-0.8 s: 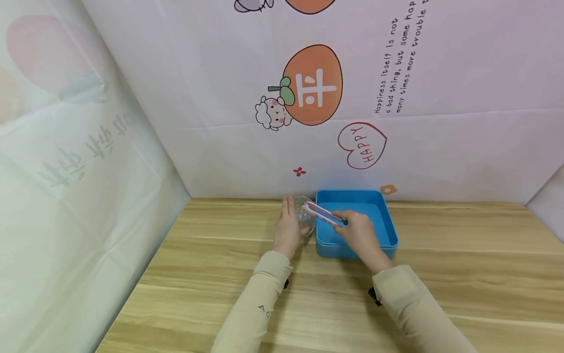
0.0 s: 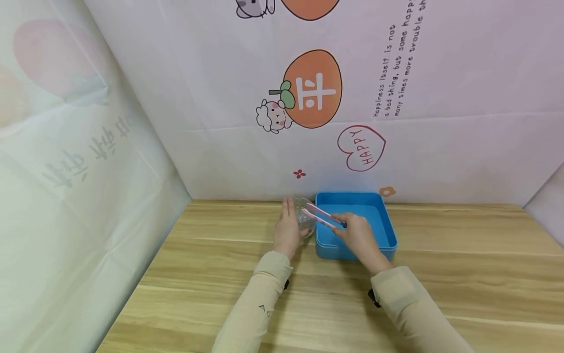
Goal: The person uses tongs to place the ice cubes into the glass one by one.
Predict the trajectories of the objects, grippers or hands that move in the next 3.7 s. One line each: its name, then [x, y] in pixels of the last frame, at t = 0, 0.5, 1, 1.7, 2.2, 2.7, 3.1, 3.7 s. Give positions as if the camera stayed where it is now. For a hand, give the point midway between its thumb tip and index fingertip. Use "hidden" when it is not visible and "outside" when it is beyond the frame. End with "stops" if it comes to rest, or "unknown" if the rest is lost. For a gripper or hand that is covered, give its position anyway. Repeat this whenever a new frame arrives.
pink tongs: [325, 218] [326, 219] [347, 208] [413, 210] [437, 231] [440, 237] stops
right hand: [337, 223] [338, 223] [360, 214] [423, 221] [449, 242] [452, 250] stops

